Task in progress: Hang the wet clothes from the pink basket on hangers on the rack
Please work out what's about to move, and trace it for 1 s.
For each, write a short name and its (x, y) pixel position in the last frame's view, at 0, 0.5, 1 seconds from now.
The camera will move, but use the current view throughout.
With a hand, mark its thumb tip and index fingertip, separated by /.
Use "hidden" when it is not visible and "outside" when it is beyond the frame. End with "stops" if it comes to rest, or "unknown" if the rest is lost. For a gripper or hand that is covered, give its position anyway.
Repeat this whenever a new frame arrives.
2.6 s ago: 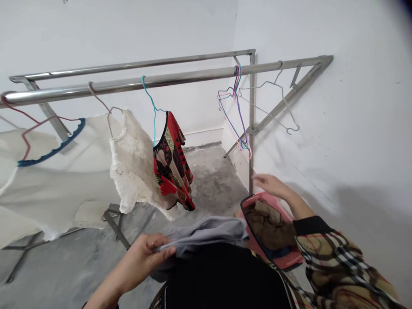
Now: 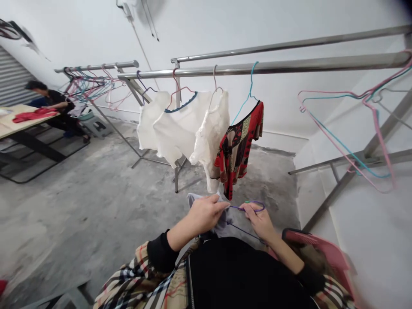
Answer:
light grey hooded jacket: (218, 216) (221, 225) (209, 231)
purple wire hanger: (245, 220) (251, 225) (236, 227)
left hand: (225, 209)/(231, 206) (218, 215)/(224, 210) (206, 224)/(213, 218)
right hand: (244, 204)/(238, 211) (247, 221)/(234, 215) unknown

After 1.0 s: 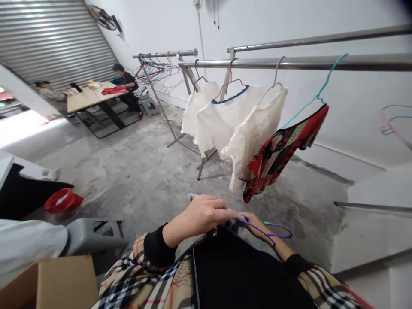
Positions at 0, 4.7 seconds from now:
light grey hooded jacket: (230, 225) (216, 222)
purple wire hanger: (261, 233) (254, 226)
left hand: (229, 217)/(237, 215) (209, 209)/(216, 205)

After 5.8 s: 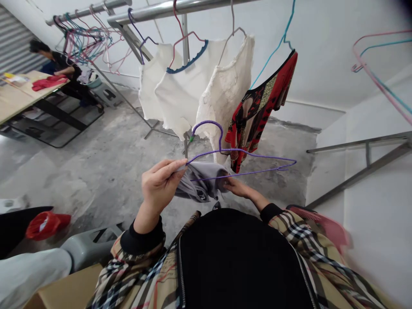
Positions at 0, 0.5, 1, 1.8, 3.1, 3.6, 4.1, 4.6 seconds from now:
light grey hooded jacket: (202, 181) (203, 189) (218, 183) (236, 171) (238, 178) (243, 176) (245, 176) (257, 180)
purple wire hanger: (229, 160) (240, 162) (216, 169) (208, 159) (241, 151) (253, 156) (271, 156) (295, 168)
left hand: (185, 167)/(188, 162) (189, 167)/(190, 161) (181, 170)/(182, 166) (193, 167)/(193, 163) (197, 172)/(203, 168) (191, 169)/(190, 157) (187, 150)/(193, 148) (208, 139)/(209, 142)
right hand: (222, 186)/(219, 175) (224, 190)/(224, 190) (264, 166)/(262, 167) (261, 197)/(254, 187) (273, 173)/(268, 170) (281, 176)/(276, 176) (299, 176)/(292, 175) (330, 195)/(320, 193)

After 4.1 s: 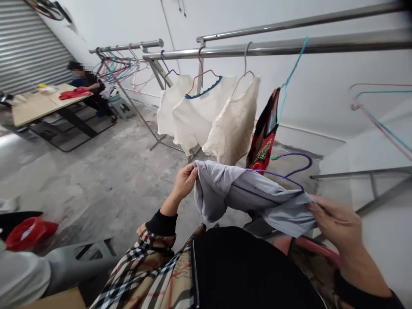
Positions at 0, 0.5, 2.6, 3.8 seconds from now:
light grey hooded jacket: (251, 197) (264, 202) hidden (316, 142)
purple wire hanger: (278, 179) (304, 192) hidden (386, 72)
left hand: (198, 166)/(202, 165) (218, 157)/(218, 160) (277, 173)/(283, 152) (278, 145)/(275, 131)
right hand: (307, 202)/(300, 200) (340, 225)/(329, 221) unknown

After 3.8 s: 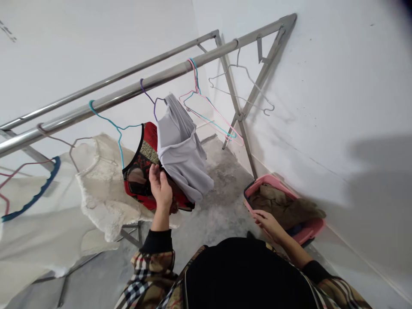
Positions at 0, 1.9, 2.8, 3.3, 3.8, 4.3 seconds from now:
light grey hooded jacket: (182, 150) (196, 155) (189, 151) (187, 139) (187, 136) (186, 135)
left hand: (164, 173)/(154, 164) (173, 126)/(150, 120) (182, 146)/(185, 137) (189, 152)/(190, 147) (181, 151)/(182, 150) (181, 155)/(183, 153)
right hand: (253, 214)/(250, 213) (202, 149)/(203, 151) (206, 144)/(212, 137) (207, 139)/(210, 138) (209, 139)/(214, 135) (192, 169)/(197, 154)

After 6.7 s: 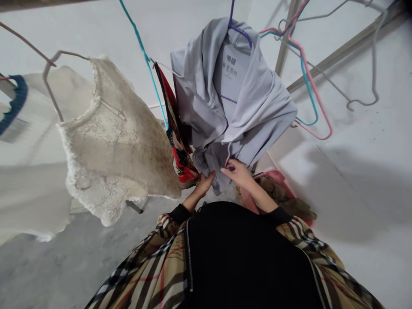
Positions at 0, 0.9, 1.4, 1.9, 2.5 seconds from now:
light grey hooded jacket: (229, 107) (226, 109) (227, 109) (226, 105) (222, 103)
left hand: (215, 171)/(211, 168) (215, 169)/(215, 172) (234, 187)/(232, 187) (230, 181)/(228, 182) (225, 185)/(222, 187)

